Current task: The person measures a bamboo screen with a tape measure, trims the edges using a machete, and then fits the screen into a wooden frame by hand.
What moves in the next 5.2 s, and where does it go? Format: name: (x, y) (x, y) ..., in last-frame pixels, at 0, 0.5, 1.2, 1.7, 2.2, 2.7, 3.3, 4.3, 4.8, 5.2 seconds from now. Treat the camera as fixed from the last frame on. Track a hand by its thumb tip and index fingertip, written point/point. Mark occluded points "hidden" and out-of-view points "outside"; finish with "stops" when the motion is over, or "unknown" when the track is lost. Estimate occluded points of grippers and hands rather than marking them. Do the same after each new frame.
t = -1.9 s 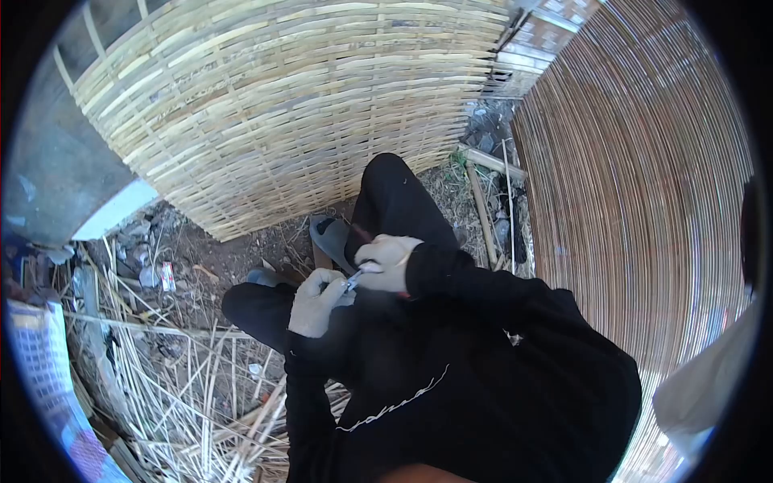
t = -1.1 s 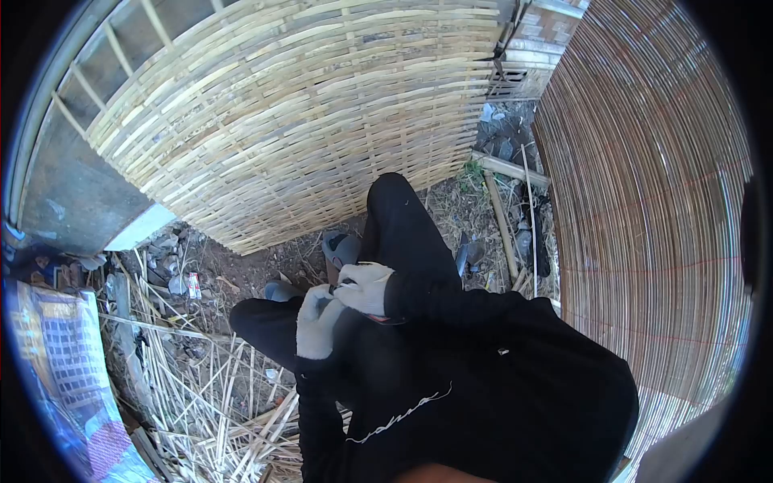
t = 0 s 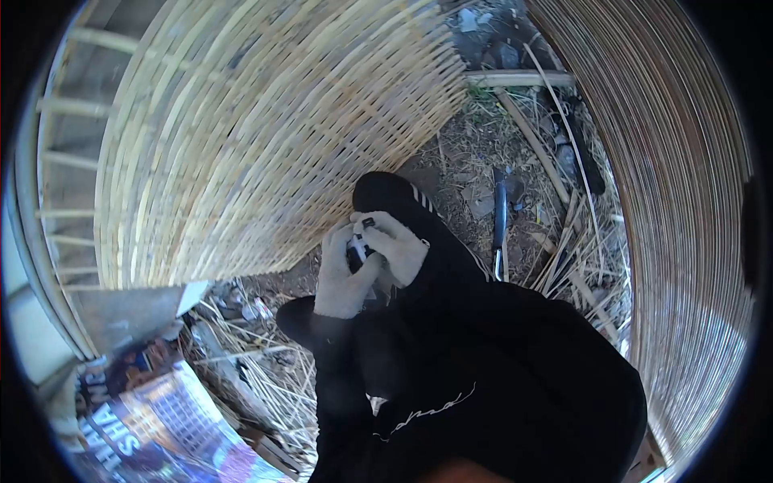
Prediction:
tape measure: (360, 254) (288, 266) (343, 259) (347, 265) (344, 270) (350, 269) (340, 279) (280, 306) (261, 273) (261, 274)
left hand: (373, 257)/(360, 224) (290, 241)/(286, 231) (337, 228)/(333, 228) (347, 236)/(348, 238) (340, 240)/(341, 239) (345, 239)/(344, 238) (337, 249)/(338, 251) (261, 293)/(265, 293) (257, 281)/(258, 279) (258, 282)/(259, 280)
right hand: (367, 228)/(356, 223) (465, 102)/(459, 100) (456, 105)/(452, 105) (453, 108)/(449, 109) (454, 100)/(448, 102) (451, 98)/(446, 102) (435, 123)/(428, 127) (447, 143)/(451, 142) (378, 183)/(390, 163) (386, 173)/(400, 153)

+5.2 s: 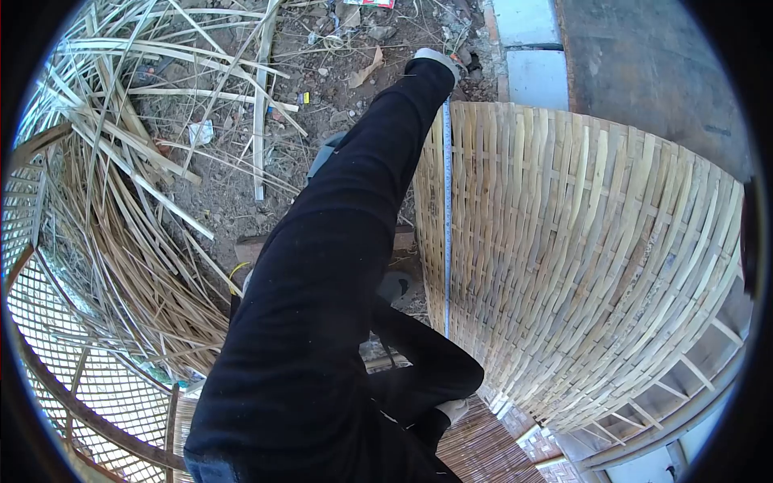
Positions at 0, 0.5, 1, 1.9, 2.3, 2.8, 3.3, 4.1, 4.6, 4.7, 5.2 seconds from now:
tape measure: (448, 94) (449, 97) (445, 93) (445, 283) outside outside (739, 234) hidden hidden hidden (737, 158)
left hand: (443, 78)/(440, 74) (453, 67)/(440, 70) (440, 80)/(439, 75) (565, 261)/(544, 220) (571, 462)/(561, 461) (609, 419)/(616, 401) unknown

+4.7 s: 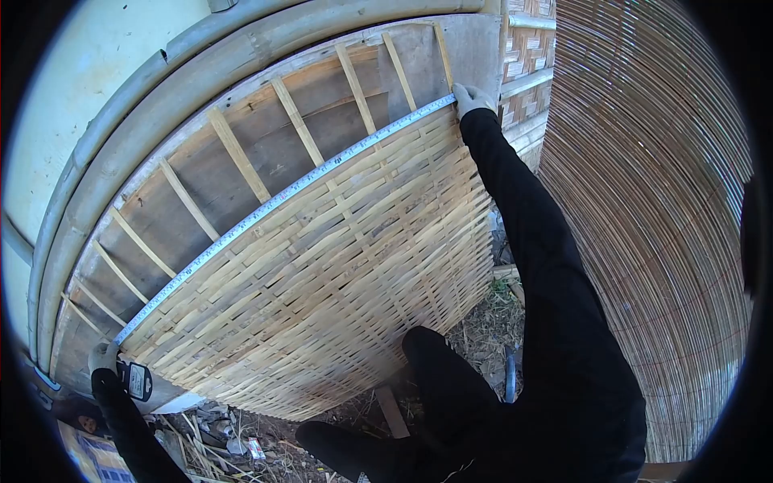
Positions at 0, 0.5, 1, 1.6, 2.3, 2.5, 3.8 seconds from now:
tape measure: (137, 380) (139, 376) (132, 373) (138, 375) (139, 369) (140, 368) (395, 478)
left hand: (112, 342)/(113, 353) (110, 340)/(111, 350) (107, 331)/(107, 339) (110, 345)/(113, 347) (110, 345)/(114, 348) (110, 340)/(115, 344) (370, 459)/(376, 452)
right hand: (455, 87)/(458, 91) (455, 88)/(455, 96) (455, 96)/(459, 94) (468, 90)/(467, 85) (471, 86)/(471, 82) (466, 94)/(465, 88) (499, 286)/(500, 301)

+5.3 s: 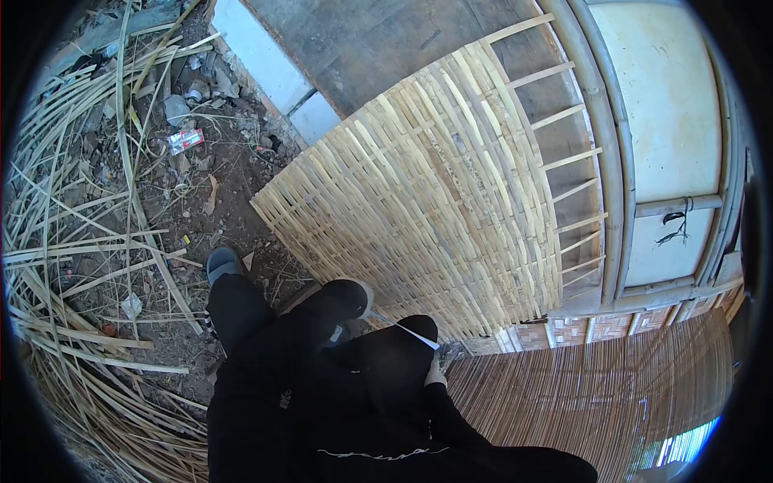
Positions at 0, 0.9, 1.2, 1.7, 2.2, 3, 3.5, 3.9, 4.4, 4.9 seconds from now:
tape measure: (338, 333) (346, 326) (334, 324) (340, 341) (346, 349) (349, 341) (370, 352) (355, 375) (368, 385) (382, 386)
machete: hidden hidden hidden hidden hidden (333, 396) (315, 385) (347, 397) (331, 389) (396, 403)
left hand: (363, 312)/(358, 307) (367, 301)/(366, 294) (373, 307)/(361, 301) (387, 331)/(370, 332) (381, 336)/(367, 336) (369, 317)/(355, 314) (387, 325)/(366, 328) (379, 335)/(361, 339) (382, 353)/(374, 346) (396, 353)/(389, 348)
right hand: (433, 360)/(433, 361) (431, 354)/(434, 360) (434, 358)/(431, 366) (446, 382)/(434, 388) (436, 401)/(421, 401) (326, 401)/(321, 406) (315, 399)/(307, 393) (342, 408)/(342, 413) (323, 397)/(321, 401) (389, 410)/(388, 412)

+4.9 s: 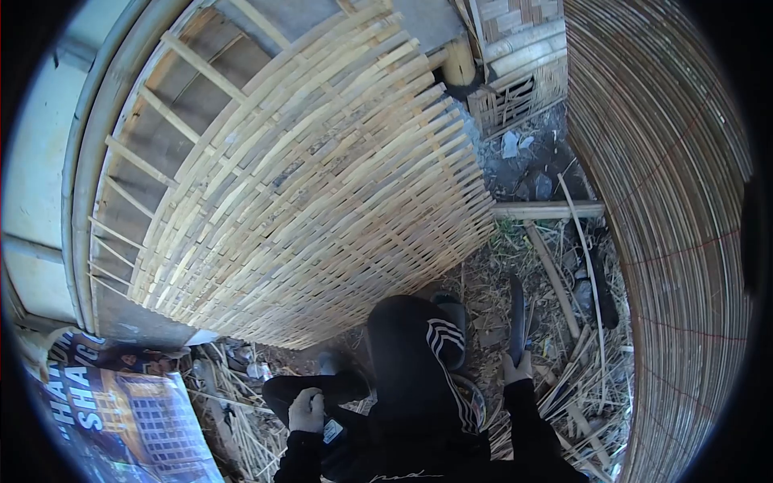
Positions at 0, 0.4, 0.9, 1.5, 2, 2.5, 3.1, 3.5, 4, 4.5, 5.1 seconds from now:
tape measure: (331, 430) (320, 432) (316, 442) (315, 437) (323, 440) (324, 438) (324, 438) (324, 438) (331, 436) (328, 438) (319, 439)
machete: (517, 331) (505, 96) outside (421, 25) (482, 72) (471, 154) (449, 170) (478, 146) (482, 142) (463, 172) (426, 40)
left hand: (319, 397)/(320, 394) (295, 404)/(298, 398) (285, 417)/(286, 411) (288, 410)/(287, 403) (300, 414)/(294, 406) (304, 411)/(298, 403) (305, 412)/(299, 402) (305, 412)/(299, 402) (322, 417)/(311, 409) (321, 419)/(313, 412) (301, 418)/(307, 415)
right hand: (509, 354)/(517, 350) (508, 167)/(509, 148) (420, 16)/outside (410, 52)/(415, 9) (466, 115)/(480, 70) (460, 219)/(474, 161) (450, 226)/(450, 172) (454, 213)/(466, 161) (463, 209)/(480, 157) (444, 241)/(459, 181) (417, 66)/(424, 28)

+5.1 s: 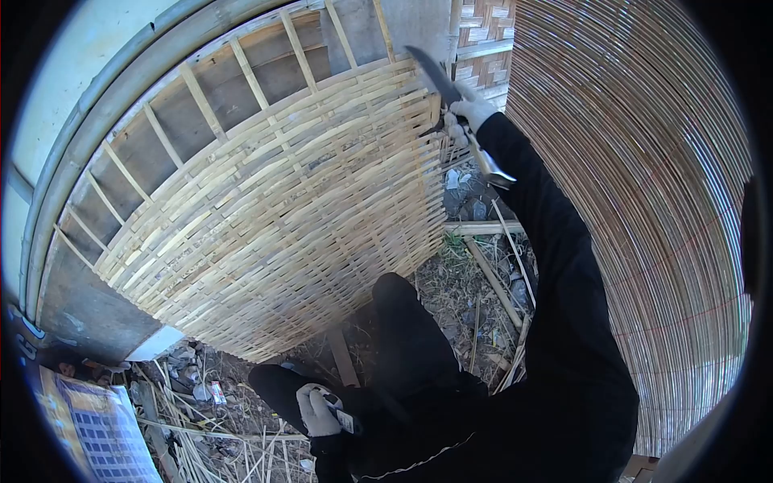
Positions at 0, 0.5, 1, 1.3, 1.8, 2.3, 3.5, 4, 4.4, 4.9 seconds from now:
tape measure: (338, 412) (356, 401) (365, 375) (342, 374) (349, 392) (413, 285) (436, 94) (427, 85) stops
machete: (446, 92) (467, 297) (449, 297) hidden hidden hidden (464, 341) stops
left hand: (317, 392)/(321, 389) (332, 385)/(343, 383) (341, 361)/(351, 358) (331, 366)/(337, 362) (332, 384)/(335, 382) (179, 382)/(181, 377) (247, 344)/(251, 342) (272, 360)/(269, 359) (274, 359)/(271, 357) (270, 286)/(263, 274)
right hand: (454, 105)/(451, 86) (459, 322)/(471, 306) (430, 317)/(437, 298) (332, 386)/(329, 356) (333, 406)/(324, 386) (409, 293)/(412, 290) (424, 87)/(427, 84) (417, 77)/(420, 74) stops

